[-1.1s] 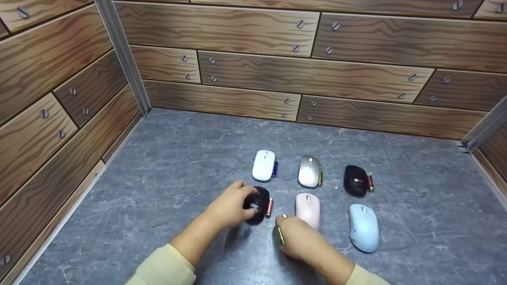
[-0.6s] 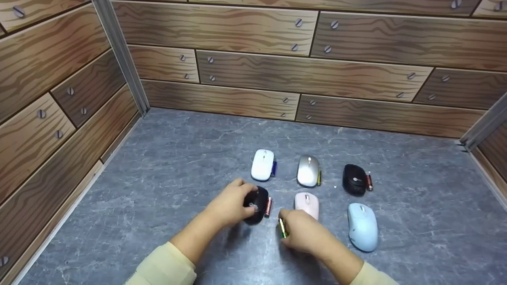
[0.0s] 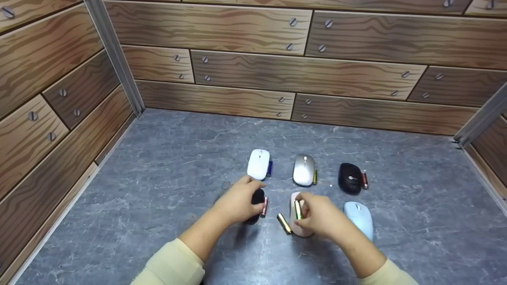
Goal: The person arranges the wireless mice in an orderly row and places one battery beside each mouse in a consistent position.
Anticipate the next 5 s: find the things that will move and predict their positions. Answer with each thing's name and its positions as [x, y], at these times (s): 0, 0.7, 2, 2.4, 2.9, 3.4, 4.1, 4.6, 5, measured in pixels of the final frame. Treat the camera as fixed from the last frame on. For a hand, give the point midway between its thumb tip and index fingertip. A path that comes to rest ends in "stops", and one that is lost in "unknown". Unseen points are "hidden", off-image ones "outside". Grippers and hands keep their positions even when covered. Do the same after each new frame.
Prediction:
green battery: [298, 210] [319, 211] [317, 214] [316, 214] hidden hidden [317, 215] stops
gold and black battery: [284, 223] [284, 223] [284, 223] [284, 223] [284, 223] [284, 223] [275, 227] [277, 227] [292, 214]
left hand: [272, 197] [287, 202] [285, 203] [284, 203] [279, 204] [274, 204] [272, 205] [273, 205] [277, 203]
right hand: [301, 214] [321, 214] [321, 217] [322, 214] [315, 210] [293, 219] [285, 230] [285, 227] [300, 218]

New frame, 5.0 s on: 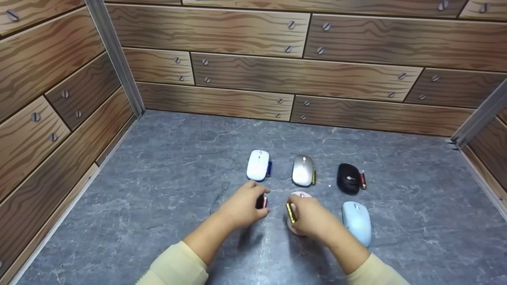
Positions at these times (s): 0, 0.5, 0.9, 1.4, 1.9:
gold and black battery: [291, 213] [325, 203] [353, 202] [376, 211] [374, 223]
right hand: [299, 217] [330, 206] [355, 207] [379, 217] [378, 227]

